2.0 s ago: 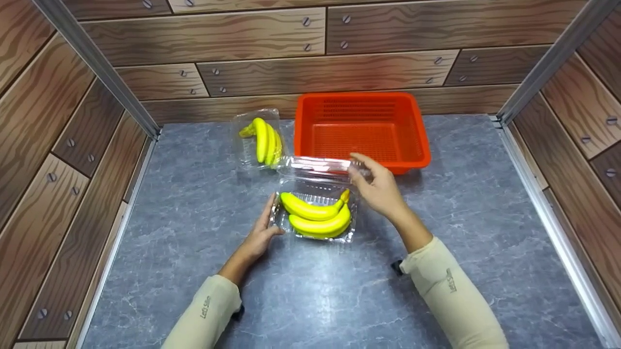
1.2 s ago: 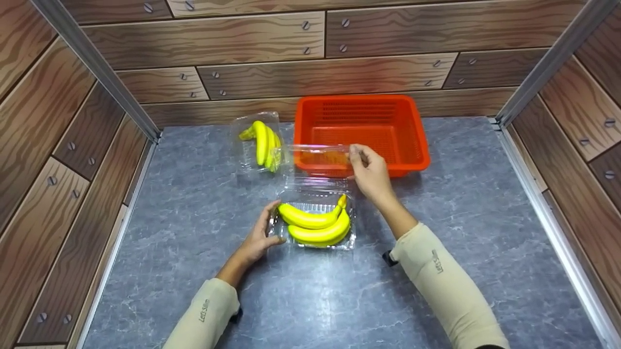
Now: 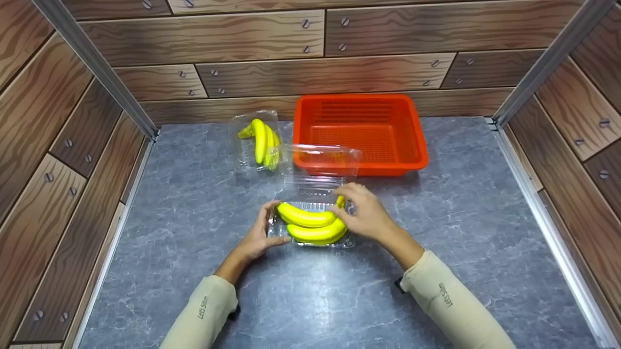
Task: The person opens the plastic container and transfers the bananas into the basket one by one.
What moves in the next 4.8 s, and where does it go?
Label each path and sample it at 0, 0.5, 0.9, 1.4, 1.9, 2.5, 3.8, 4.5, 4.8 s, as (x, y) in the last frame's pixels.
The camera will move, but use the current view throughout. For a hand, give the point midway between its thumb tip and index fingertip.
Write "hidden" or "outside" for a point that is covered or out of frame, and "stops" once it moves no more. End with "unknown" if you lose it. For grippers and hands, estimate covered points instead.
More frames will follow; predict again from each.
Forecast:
bunch of yellow bananas: (314, 224) (313, 223) (313, 223) (313, 224) (313, 224) (312, 225) (314, 212) (335, 205) (345, 205)
right hand: (339, 205) (325, 228) (325, 229) (324, 231) (325, 231) (326, 230) (333, 217) (351, 211) (360, 210)

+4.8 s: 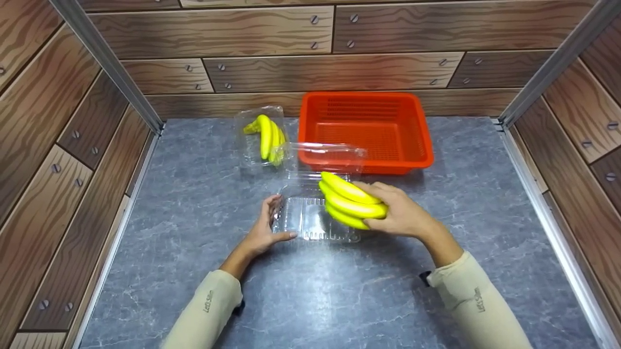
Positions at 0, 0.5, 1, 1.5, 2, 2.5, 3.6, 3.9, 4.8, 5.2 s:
bunch of yellow bananas: (350, 202) (374, 196) (392, 184) (405, 181) (409, 166) (404, 149) (383, 132) (378, 137) (373, 140) (372, 141)
right hand: (365, 207) (390, 201) (410, 190) (423, 187) (425, 174) (417, 157) (393, 135) (385, 138) (382, 145) (382, 144)

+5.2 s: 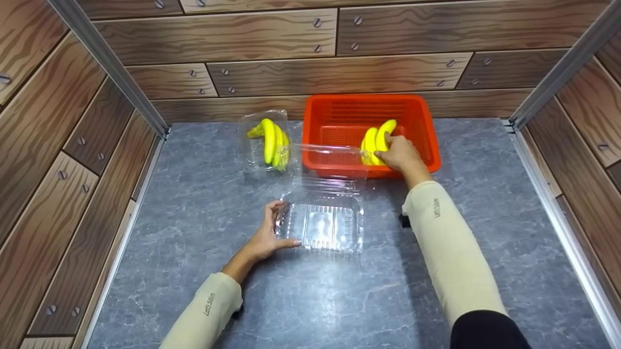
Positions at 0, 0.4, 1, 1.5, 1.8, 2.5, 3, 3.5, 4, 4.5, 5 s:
clear plastic clamshell container: (321, 203) (322, 203) (321, 202) (322, 203) (321, 203) (321, 202) (321, 202) (310, 203) (279, 204) (251, 203) (228, 204)
left hand: (303, 225) (302, 226) (303, 225) (302, 223) (302, 222) (300, 216) (300, 218) (286, 218) (257, 219) (228, 217) (206, 219)
right hand: (388, 148) (387, 147) (387, 147) (389, 142) (393, 160) (367, 207) (363, 204) (351, 205) (324, 205) (294, 206) (275, 215)

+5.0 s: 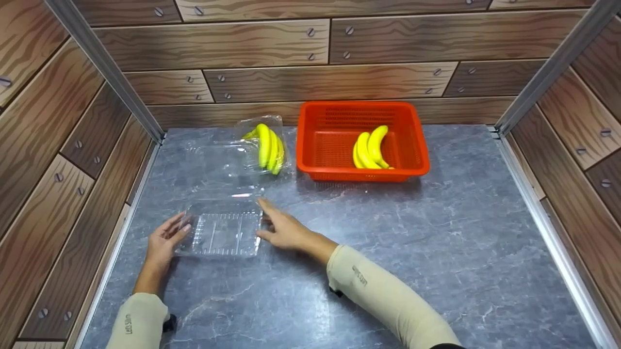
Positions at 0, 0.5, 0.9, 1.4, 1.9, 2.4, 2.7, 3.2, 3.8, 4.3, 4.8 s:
clear plastic clamshell container: (223, 207) (204, 202) (201, 201) (202, 199) (201, 192) (201, 183) (201, 178) (206, 168) (204, 166) (198, 166) (198, 166)
left hand: (201, 222) (185, 224) (177, 224) (172, 221) (180, 221) (182, 219) (186, 214) (193, 205) (189, 204) (183, 206) (198, 214)
right hand: (269, 217) (251, 233) (246, 231) (245, 228) (242, 221) (243, 215) (243, 215) (249, 207) (248, 208) (248, 210) (266, 215)

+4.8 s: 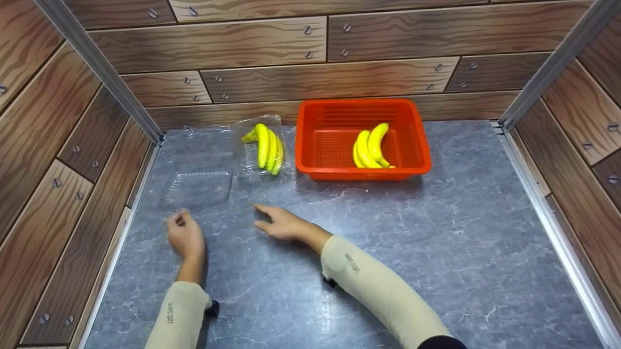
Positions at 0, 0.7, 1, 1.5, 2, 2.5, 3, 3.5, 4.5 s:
clear plastic clamshell container: (260, 147) (260, 147) (260, 147) (260, 147) (260, 147) (260, 155) (259, 168) (255, 184) (252, 188)
bunch of yellow bananas: (267, 148) (267, 148) (267, 148) (267, 148) (267, 148) (266, 157) (264, 172) (260, 187) (256, 192)
left hand: (198, 216) (257, 206) (258, 195) (258, 175) (257, 173) (254, 179) (250, 192) (237, 199) (228, 198)
right hand: (266, 216) (295, 206) (303, 201) (309, 197) (309, 193) (305, 192) (296, 189) (292, 184) (296, 179)

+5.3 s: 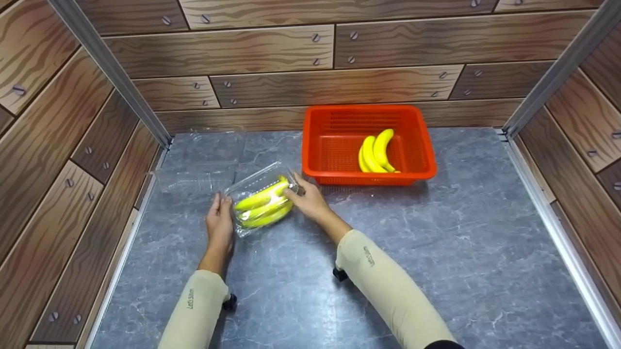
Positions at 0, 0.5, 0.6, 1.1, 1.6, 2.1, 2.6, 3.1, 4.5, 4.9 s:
clear plastic clamshell container: (262, 200) (263, 203) (263, 204) (269, 210) (281, 217) (296, 219) (316, 221) (333, 220) stops
bunch of yellow bananas: (265, 205) (266, 209) (266, 210) (271, 216) (281, 223) (295, 226) (314, 228) (330, 226) stops
left hand: (234, 198) (236, 201) (237, 201) (243, 204) (252, 208) (267, 209) (286, 207) (303, 206) (309, 223) (315, 231)
right hand: (299, 185) (301, 191) (302, 192) (307, 198) (318, 205) (332, 208) (353, 214) (370, 213) stops

